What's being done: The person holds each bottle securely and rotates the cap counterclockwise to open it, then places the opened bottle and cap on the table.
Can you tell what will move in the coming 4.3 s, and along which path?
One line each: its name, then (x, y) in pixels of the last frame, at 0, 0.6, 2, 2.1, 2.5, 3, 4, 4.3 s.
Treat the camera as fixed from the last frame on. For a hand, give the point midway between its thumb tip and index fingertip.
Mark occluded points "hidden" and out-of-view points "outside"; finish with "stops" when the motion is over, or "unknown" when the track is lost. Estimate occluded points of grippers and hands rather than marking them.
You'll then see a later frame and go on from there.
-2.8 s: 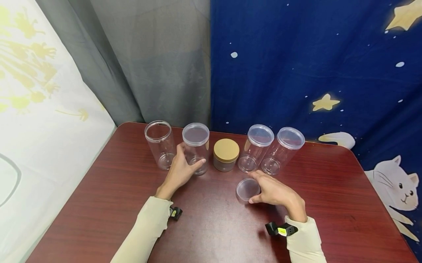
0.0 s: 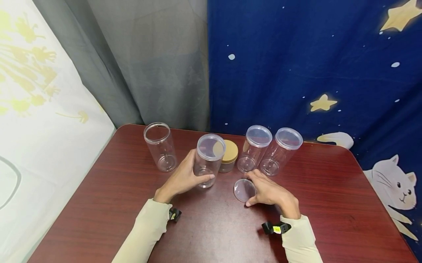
tall clear plastic jar: (208, 163) (211, 165) (219, 171) (219, 171) (219, 172) (219, 174) stops
clear round plastic lid: (211, 147) (215, 151) (230, 163) (231, 164) (234, 167) (236, 171) stops
left hand: (205, 163) (208, 166) (213, 174) (214, 175) (214, 175) (214, 177) stops
right hand: (241, 192) (241, 185) (232, 166) (230, 166) (227, 167) (227, 168) (227, 173) (226, 175)

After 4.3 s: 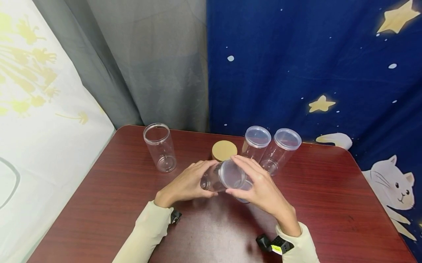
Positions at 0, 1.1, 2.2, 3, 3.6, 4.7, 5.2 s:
tall clear plastic jar: (217, 178) (218, 175) (218, 176) (217, 175) (218, 176) (214, 166) (209, 161)
clear round plastic lid: (233, 174) (236, 172) (236, 174) (236, 173) (237, 174) (241, 172) (245, 172)
left hand: (214, 180) (214, 177) (213, 178) (213, 178) (213, 177) (208, 168) (203, 162)
right hand: (226, 175) (227, 170) (226, 172) (229, 169) (226, 171) (231, 170) (236, 168)

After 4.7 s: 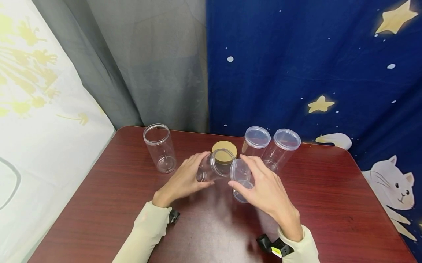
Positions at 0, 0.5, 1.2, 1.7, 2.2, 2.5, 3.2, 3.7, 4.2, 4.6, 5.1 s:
tall clear plastic jar: (214, 167) (209, 161) (199, 155) (196, 151) (194, 149) (192, 148) (191, 149) (190, 149) stops
clear round plastic lid: (241, 172) (245, 172) (250, 172) (253, 173) (254, 173) (256, 175) (257, 175) stops
left hand: (208, 168) (202, 162) (195, 156) (191, 153) (188, 151) (186, 151) (184, 151) (183, 151) (182, 150) (179, 147) (180, 144)
right hand: (231, 170) (236, 169) (241, 169) (243, 170) (244, 171) (246, 172) (249, 174) (250, 175) stops

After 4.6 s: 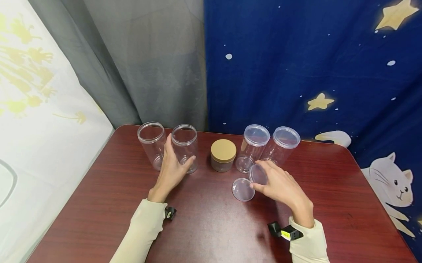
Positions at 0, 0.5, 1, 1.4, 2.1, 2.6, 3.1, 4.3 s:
left hand: (178, 146) (178, 143) (187, 146) (190, 149) (209, 163) (209, 163) (211, 159) (216, 156)

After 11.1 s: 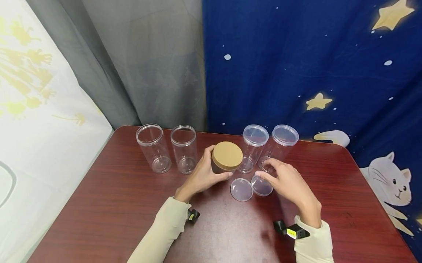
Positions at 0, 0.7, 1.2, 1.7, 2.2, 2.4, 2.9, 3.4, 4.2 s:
short jar with gold lid: (226, 159) (232, 165) (235, 167) (236, 169) (236, 170) (236, 171) stops
left hand: (220, 160) (228, 167) (230, 171) (232, 172) (232, 172) (232, 174) stops
right hand: (256, 170) (251, 159) (242, 162) (231, 167) (230, 167) (229, 168) (229, 170) (228, 174) (228, 173)

